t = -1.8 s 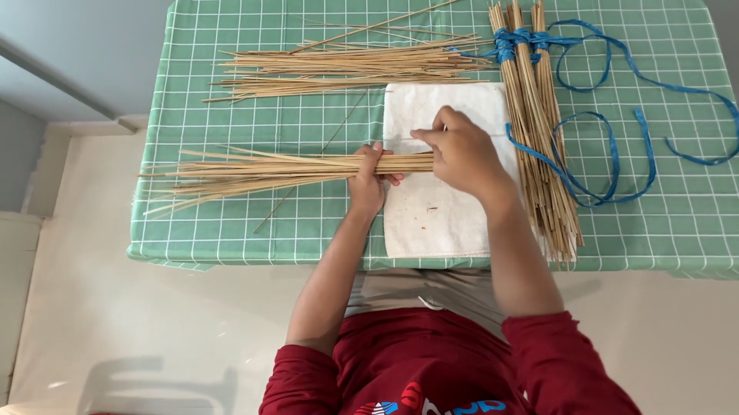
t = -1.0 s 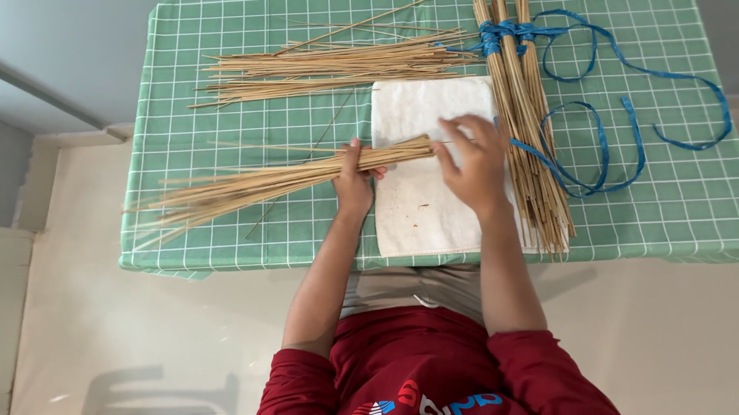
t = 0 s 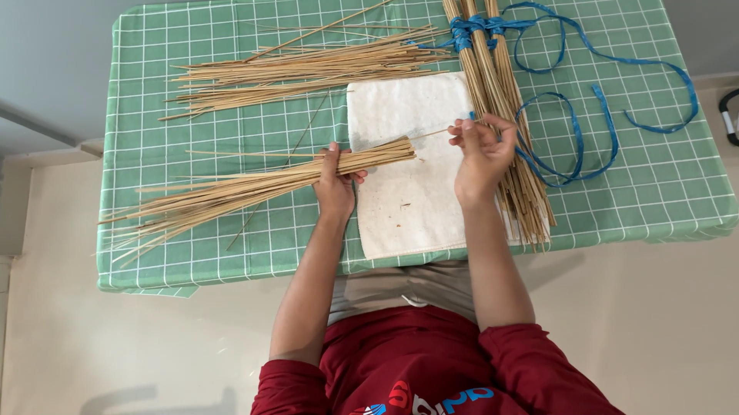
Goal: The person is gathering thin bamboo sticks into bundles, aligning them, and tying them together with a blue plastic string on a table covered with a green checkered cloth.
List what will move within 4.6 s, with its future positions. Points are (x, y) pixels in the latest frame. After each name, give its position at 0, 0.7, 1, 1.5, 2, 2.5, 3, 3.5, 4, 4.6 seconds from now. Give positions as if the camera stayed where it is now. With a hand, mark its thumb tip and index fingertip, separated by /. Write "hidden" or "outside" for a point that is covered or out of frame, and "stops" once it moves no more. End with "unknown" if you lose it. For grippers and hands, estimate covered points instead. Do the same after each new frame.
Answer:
thin bamboo stick: (329, 154) (302, 156) (300, 158) hidden hidden hidden hidden hidden hidden hidden
left hand: (333, 146)/(346, 154) (331, 145)/(345, 153) (336, 146)/(349, 155) (342, 148)/(352, 159) (343, 149)/(350, 163) (352, 151)/(361, 165) (360, 149)/(373, 155) (362, 153)/(369, 131) (359, 158)/(373, 156) (345, 154)/(359, 150)
right hand: (467, 122)/(488, 117) (398, 155)/(422, 123) (401, 149)/(405, 140) (415, 146)/(411, 138) (408, 145)/(428, 119) (406, 143)/(394, 148) (409, 145)/(405, 154) (414, 149)/(412, 156) (406, 151)/(399, 156) (431, 111)/(423, 110)

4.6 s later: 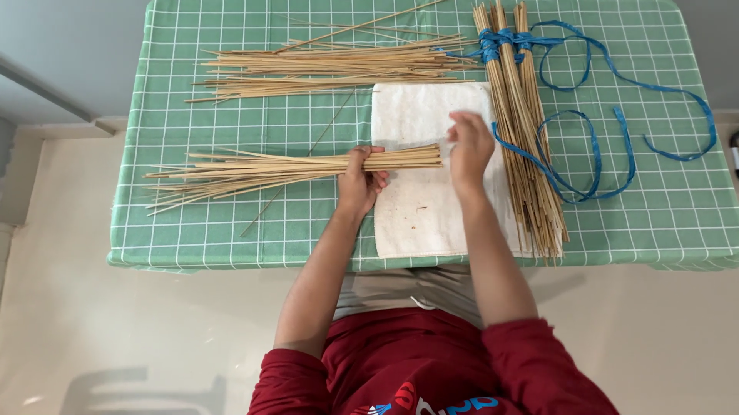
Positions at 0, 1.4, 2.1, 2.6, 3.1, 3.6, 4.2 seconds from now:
thin bamboo stick: hidden (460, 78) (329, 152) (334, 155) hidden hidden hidden
left hand: (368, 151)/(381, 148) (366, 149)/(380, 147) (377, 147)/(392, 150) (379, 151)/(392, 155) (372, 150)/(382, 155) (370, 149)/(383, 151) (384, 153)/(395, 159)
right hand: (458, 116)/(449, 115) (506, 110)/(503, 104) (432, 142)/(432, 138) (445, 140)/(439, 142) (450, 146)/(432, 140) (448, 147)/(433, 142) (451, 135)/(421, 159)

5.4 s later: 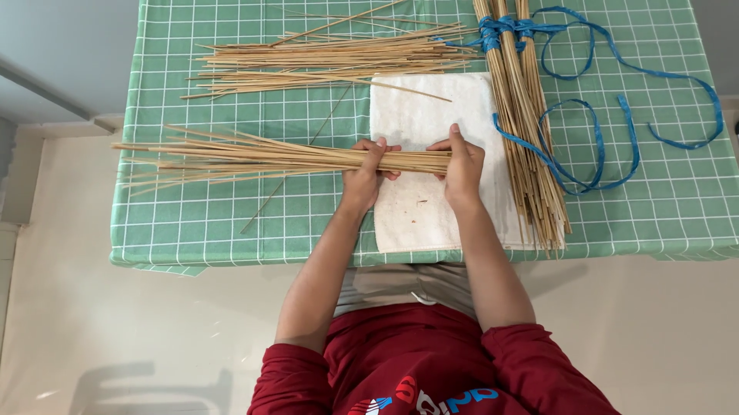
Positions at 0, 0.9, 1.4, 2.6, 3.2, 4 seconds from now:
untied bundle of bamboo sticks: (300, 158) (294, 151) (293, 158) (295, 153) (294, 146) (290, 142)
single bamboo stick: (363, 82) (363, 82) (363, 82) (363, 82) (363, 82) (417, 50)
left hand: (381, 139)/(383, 155) (396, 149)/(392, 159) (393, 150)/(397, 162) (378, 142)/(392, 168) (373, 139)/(387, 165) (368, 137)/(383, 161)
right hand: (452, 126)/(428, 147) (428, 137)/(414, 163) (427, 139)/(434, 174) (424, 143)/(430, 175) (412, 150)/(424, 177) (462, 109)/(462, 107)

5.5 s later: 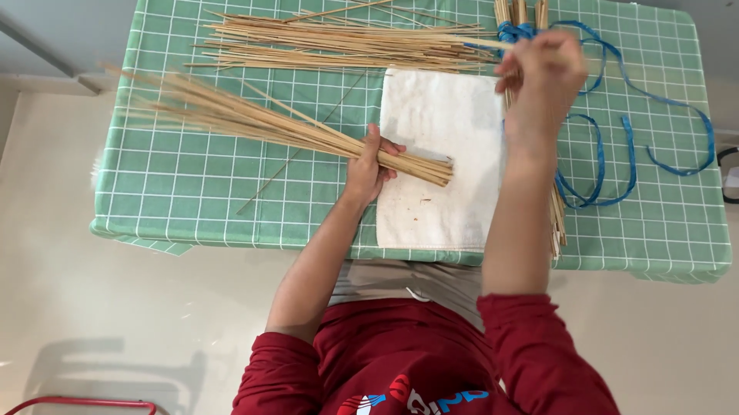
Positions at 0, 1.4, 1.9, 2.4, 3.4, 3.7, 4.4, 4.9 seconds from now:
untied bundle of bamboo sticks: (300, 133) (303, 144) (300, 148) (302, 146) (308, 142) (309, 142) (311, 138) (313, 135)
single bamboo stick: (421, 37) (378, 145) (362, 141) (348, 142) hidden hidden hidden hidden
left hand: (372, 125)/(393, 153) (376, 126)/(389, 149) (374, 125)/(385, 147) (367, 125)/(382, 143) (388, 130)/(393, 145) stops
right hand: (515, 43)/(529, 45) (464, 153)/(495, 132) (488, 150)/(499, 127) (467, 149)/(470, 150) (466, 152)/(449, 130) (459, 149)/(446, 143) (421, 159)/(427, 151) (432, 158)/(430, 153)

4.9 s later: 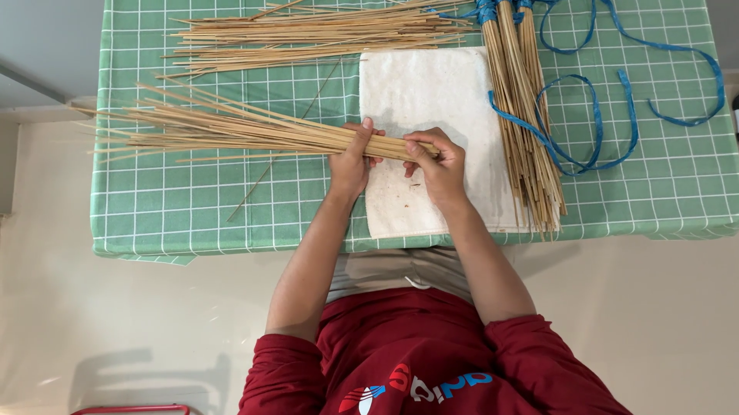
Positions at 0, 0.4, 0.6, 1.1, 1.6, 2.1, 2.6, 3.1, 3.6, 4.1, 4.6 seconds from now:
left hand: (366, 120)/(372, 132) (365, 119)/(371, 131) (367, 120)/(372, 132) (369, 121)/(377, 135) (382, 129)/(386, 142) (381, 128)/(387, 141) (368, 122)/(383, 140) (369, 121)/(383, 138) (363, 121)/(380, 138) stops
right hand: (408, 141)/(406, 136) (421, 138)/(417, 136) (417, 140)/(415, 132) (474, 127)/(446, 97) (430, 127)/(411, 147) (430, 130)/(418, 149) (431, 126)/(416, 142) (420, 133)/(417, 147) (415, 142)/(416, 147) (417, 142)/(417, 145) (424, 137)/(418, 143)

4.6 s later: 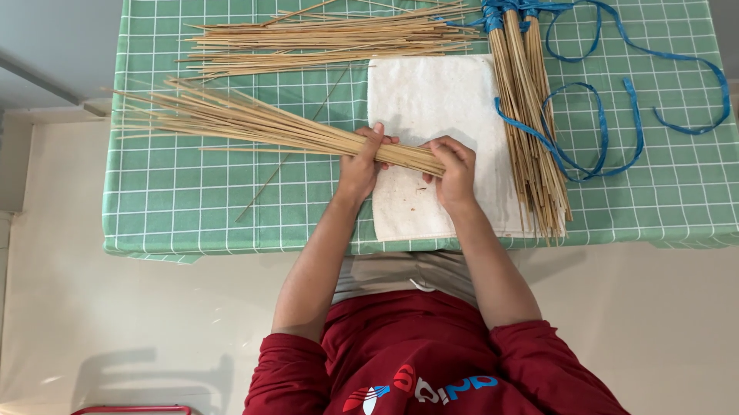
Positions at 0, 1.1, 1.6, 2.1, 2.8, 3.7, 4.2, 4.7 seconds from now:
untied bundle of bamboo sticks: (296, 133) (286, 145) (287, 146) (280, 153) (280, 146) (288, 147) (287, 144) (281, 154)
left hand: (377, 124)/(383, 143) (408, 148)/(405, 146) (403, 145)/(401, 157) (421, 178)/(399, 110) (410, 150)/(410, 154) (410, 150)/(407, 153) (409, 144)/(407, 144) (385, 128)/(384, 131)
right hand: (431, 142)/(425, 149) (424, 142)/(424, 160) (427, 143)/(427, 161) (432, 143)/(434, 159) (425, 144)/(424, 161) (450, 128)/(428, 145) (444, 128)/(424, 143) (452, 49)/(450, 48)

